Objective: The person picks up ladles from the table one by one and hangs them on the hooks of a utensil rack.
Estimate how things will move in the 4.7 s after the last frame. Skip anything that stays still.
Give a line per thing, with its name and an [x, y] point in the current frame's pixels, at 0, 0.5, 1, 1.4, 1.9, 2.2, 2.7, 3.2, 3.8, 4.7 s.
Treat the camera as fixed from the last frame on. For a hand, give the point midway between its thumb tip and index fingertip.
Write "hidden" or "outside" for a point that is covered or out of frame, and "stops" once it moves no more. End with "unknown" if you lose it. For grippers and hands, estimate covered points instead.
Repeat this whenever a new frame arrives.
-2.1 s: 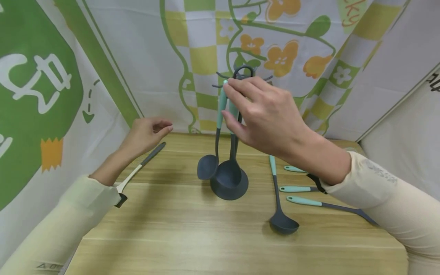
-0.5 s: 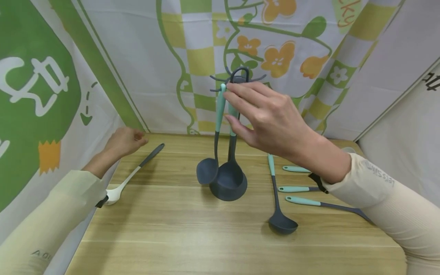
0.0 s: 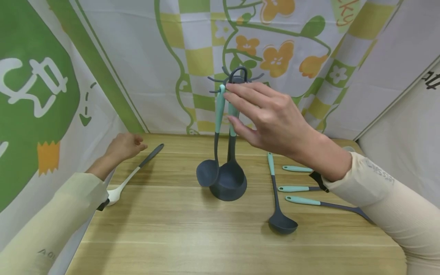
white ladle with grey handle: [137, 170] [137, 170] [137, 170] [137, 170] [137, 170] [138, 169] [138, 169] [138, 169] [135, 166] [127, 168]
left hand: [141, 142] [140, 147] [139, 152] [139, 155] [141, 161] [142, 161] [140, 161] [139, 162] [137, 163] [134, 157]

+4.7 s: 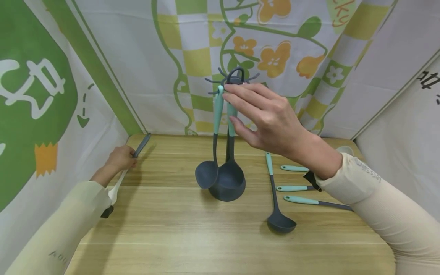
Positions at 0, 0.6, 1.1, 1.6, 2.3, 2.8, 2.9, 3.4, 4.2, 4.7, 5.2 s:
white ladle with grey handle: [126, 169] [122, 171] [117, 172] [113, 173] [111, 173] [109, 174] [108, 175] [108, 172] [114, 168] [124, 162] [134, 157]
left hand: [133, 158] [130, 158] [127, 156] [123, 156] [115, 156] [114, 157] [113, 158] [113, 156] [119, 152] [129, 147] [139, 144]
right hand: [221, 107] [220, 107] [222, 108] [224, 108] [228, 108] stops

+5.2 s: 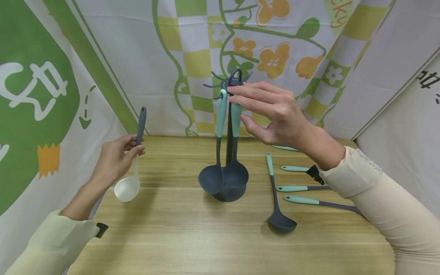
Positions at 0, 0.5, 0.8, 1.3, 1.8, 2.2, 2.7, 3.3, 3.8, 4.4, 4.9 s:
white ladle with grey handle: [135, 158] [144, 154] [148, 152] [162, 146] [169, 142] [177, 139] [184, 135] [189, 135] [193, 135] [200, 132] [204, 133]
left hand: [140, 145] [149, 143] [153, 140] [165, 136] [174, 133] [182, 130] [190, 127] [195, 127] [200, 128] [206, 126] [209, 126]

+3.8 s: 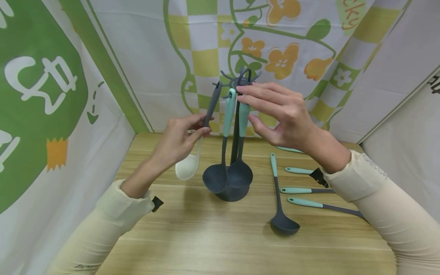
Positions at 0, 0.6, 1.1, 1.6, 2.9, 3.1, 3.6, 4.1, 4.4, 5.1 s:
white ladle with grey handle: [201, 134] [208, 131] [212, 132] [215, 133] [214, 138] stops
left hand: [207, 127] [213, 125] [216, 125] [217, 126] [200, 116] [204, 114] [218, 107] [233, 102] [237, 103] [243, 101]
right hand: [237, 107] [237, 107] [236, 108] [237, 107] [256, 93] [267, 92] [275, 101] [278, 112] [279, 119] [278, 135]

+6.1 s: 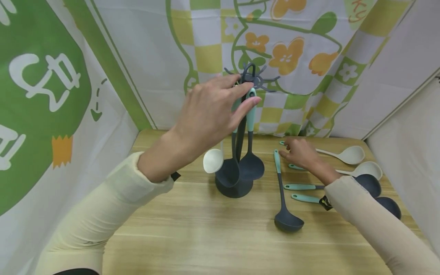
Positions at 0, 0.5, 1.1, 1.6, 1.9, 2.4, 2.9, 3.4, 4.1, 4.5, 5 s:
dark ladle with mint handle: [283, 191] [283, 191] [283, 191] [282, 190] [281, 189] [282, 188] [281, 187] [283, 188] [286, 184] [291, 177] [296, 169]
right hand: [274, 149] [273, 158] [274, 169] [272, 171] [272, 171] [273, 172] [271, 171] [271, 172] [273, 167] [274, 158] [277, 150]

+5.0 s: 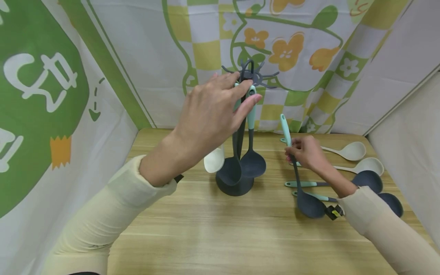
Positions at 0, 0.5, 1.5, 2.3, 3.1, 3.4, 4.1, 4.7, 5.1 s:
dark ladle with mint handle: [296, 168] [299, 161] [302, 152] [296, 149] [288, 148] [286, 148] [281, 146] [272, 142] [266, 139]
right hand: [278, 148] [281, 140] [285, 133] [278, 134] [271, 135] [270, 134] [264, 131] [256, 129] [251, 127]

